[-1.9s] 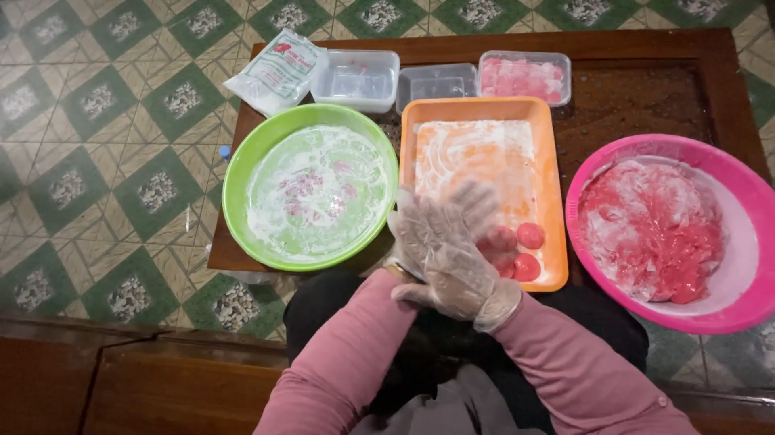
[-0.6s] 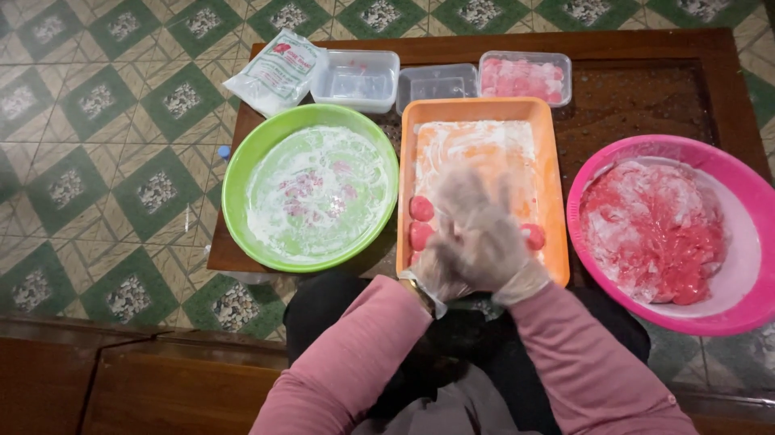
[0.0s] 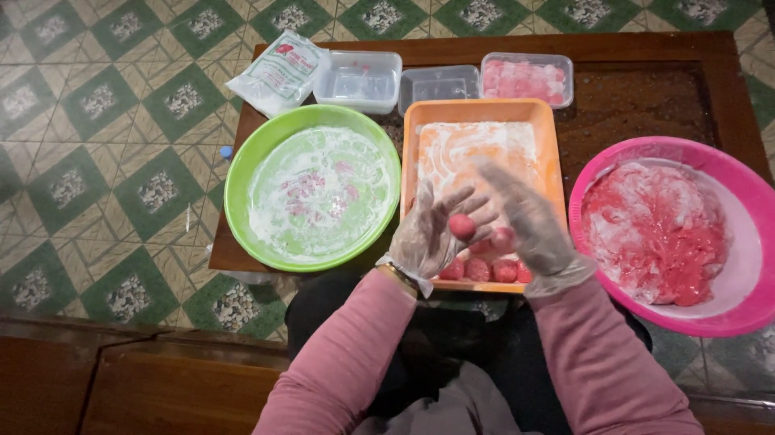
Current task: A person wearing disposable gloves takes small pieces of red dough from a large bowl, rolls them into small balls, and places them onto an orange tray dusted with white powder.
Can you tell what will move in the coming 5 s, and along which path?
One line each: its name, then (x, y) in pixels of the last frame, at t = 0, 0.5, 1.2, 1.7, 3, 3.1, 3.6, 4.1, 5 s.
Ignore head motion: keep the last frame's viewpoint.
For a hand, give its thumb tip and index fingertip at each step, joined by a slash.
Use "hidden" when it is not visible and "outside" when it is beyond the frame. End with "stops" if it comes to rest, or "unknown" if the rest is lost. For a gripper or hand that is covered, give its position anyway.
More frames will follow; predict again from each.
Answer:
small red dough ball: (461, 226) (457, 222) (463, 219) (432, 234) hidden hidden hidden (474, 225) (465, 207)
left hand: (420, 182)/(471, 187) (420, 180)/(465, 181) (460, 204)/(473, 195) (383, 178)/(441, 169) (408, 179)/(456, 172) (376, 181)/(446, 165) (417, 180)/(476, 197) (428, 188)/(480, 211) (376, 165)/(402, 152)
right hand: (484, 211)/(479, 182) (442, 237)/(447, 209) (473, 198)/(485, 173) (435, 243)/(435, 181) (396, 298)/(393, 224) (409, 269)/(414, 204) (404, 279)/(411, 206) (445, 230)/(454, 174) (458, 217)/(455, 191)

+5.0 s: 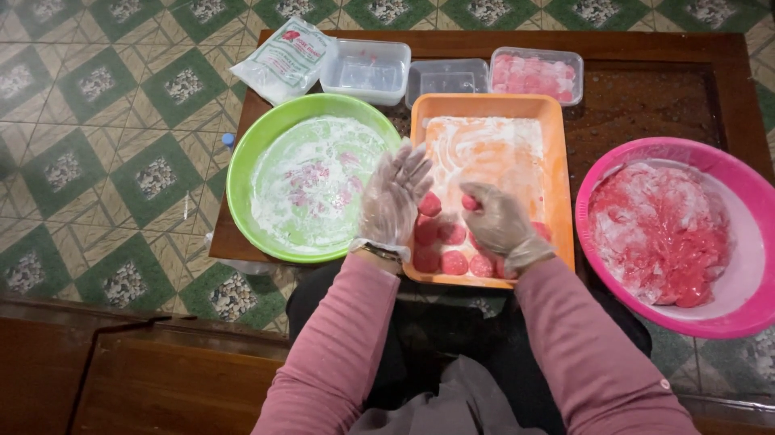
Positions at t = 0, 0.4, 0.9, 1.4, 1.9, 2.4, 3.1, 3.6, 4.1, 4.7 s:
small red dough ball: (470, 202) (457, 199) stops
left hand: (383, 156)/(409, 144) (402, 164)/(414, 153) (403, 164)/(411, 152) (406, 165)/(413, 153) (408, 165)/(414, 155) (406, 165)/(414, 155) (413, 191)/(428, 182) (425, 205)/(432, 195) stops
right hand: (462, 212)/(460, 185) (444, 214)/(448, 185) (450, 204)/(449, 184) (455, 208)/(448, 190) (457, 210)/(449, 203) (468, 206)/(455, 196) (610, 239)/(622, 218) (622, 219)/(615, 211) (637, 245)/(635, 220) (627, 229)/(616, 217)

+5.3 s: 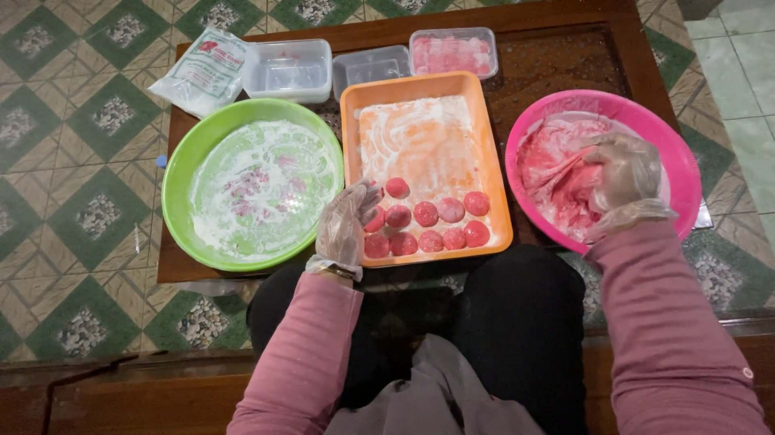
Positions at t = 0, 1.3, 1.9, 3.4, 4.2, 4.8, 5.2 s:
small red dough ball: (589, 176) (400, 194) (396, 199) (397, 196) (380, 198) (405, 205) (405, 188)
left hand: (360, 187)/(369, 180) (397, 189)/(393, 171) (394, 188)/(397, 173) (398, 182)/(403, 175) (381, 177)/(381, 179) (397, 183)/(401, 185) (386, 183)/(390, 187)
right hand: (589, 167)/(583, 160) (394, 209)/(401, 164) (399, 197)/(398, 189) (388, 205)/(391, 182) (426, 177)/(430, 151) (379, 214)/(380, 186) (417, 186)/(409, 168)

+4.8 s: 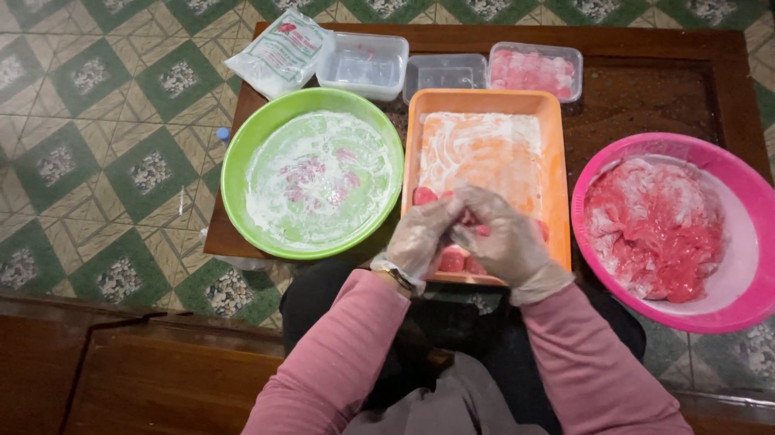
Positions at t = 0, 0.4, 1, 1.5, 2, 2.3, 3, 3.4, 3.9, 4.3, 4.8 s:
small red dough ball: (467, 222) (473, 206) (463, 214) (467, 202) (447, 202) (451, 208) (457, 219) (462, 228) (486, 227) (504, 226) (471, 205)
left hand: (463, 198)/(465, 200) (455, 198)/(457, 202) (460, 205)/(457, 201) (462, 194)/(469, 193) (449, 197)/(457, 188) (405, 209)/(421, 183) (480, 226)/(485, 200) (479, 228)/(488, 209) (370, 188)/(444, 171) (465, 214)/(479, 208) (462, 205)/(464, 188)
right hand: (441, 228)/(447, 199) (486, 207)/(480, 186) (442, 226)/(444, 209) (482, 196)/(485, 186) (501, 197)/(508, 168) (414, 240)/(419, 199) (413, 242)/(424, 199) (452, 215)/(455, 189) (406, 265)/(413, 197) (525, 162)/(494, 141) (492, 187)/(496, 167)

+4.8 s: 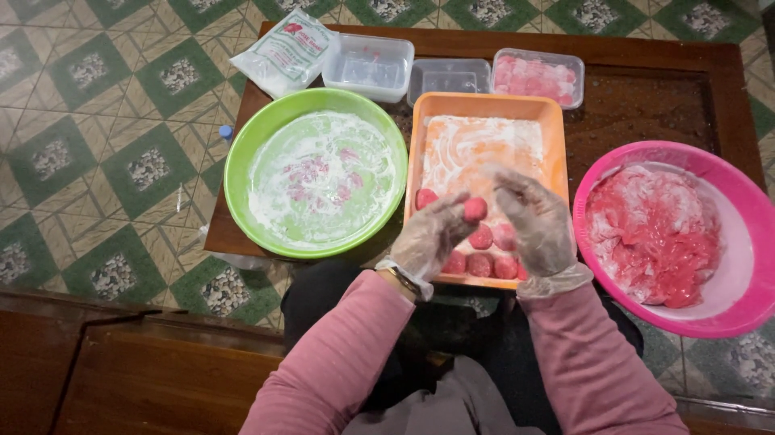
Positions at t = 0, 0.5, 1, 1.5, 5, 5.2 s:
small red dough ball: (475, 209) (461, 212) (472, 214) (449, 200) (434, 192) (438, 193)
left hand: (465, 209)/(467, 193) (476, 216)/(471, 204) (477, 222)/(473, 210) (442, 199)/(450, 192) (434, 186)/(438, 181) (438, 186)/(441, 182)
right hand: (497, 192)/(502, 172) (463, 222)/(463, 210) (500, 208)/(501, 203) (626, 200)/(636, 200) unknown

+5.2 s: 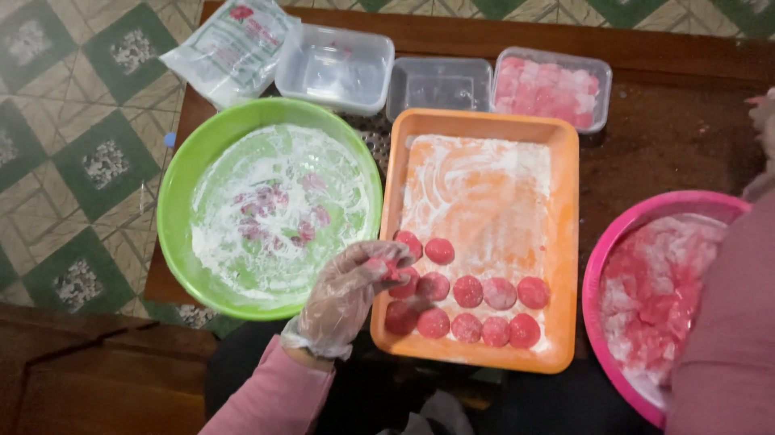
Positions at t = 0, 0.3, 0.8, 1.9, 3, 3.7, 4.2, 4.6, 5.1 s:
small red dough ball: (387, 268) (393, 270) (388, 326) hidden hidden hidden hidden hidden hidden
left hand: (387, 260)/(392, 251) (390, 267)/(396, 255) (380, 316)/(390, 308) (281, 422)/(351, 358) (384, 387)/(463, 372) (383, 379)/(469, 364) (360, 352)/(450, 363) (358, 361)/(447, 341) (359, 369)/(466, 381)
right hand: (761, 89)/(743, 85) (708, 233)/(698, 214) (679, 319)/(693, 255) outside/(391, 414) outside/(414, 392) outside/(390, 428) outside/(396, 383) outside/(385, 389) (449, 414)/(500, 381)

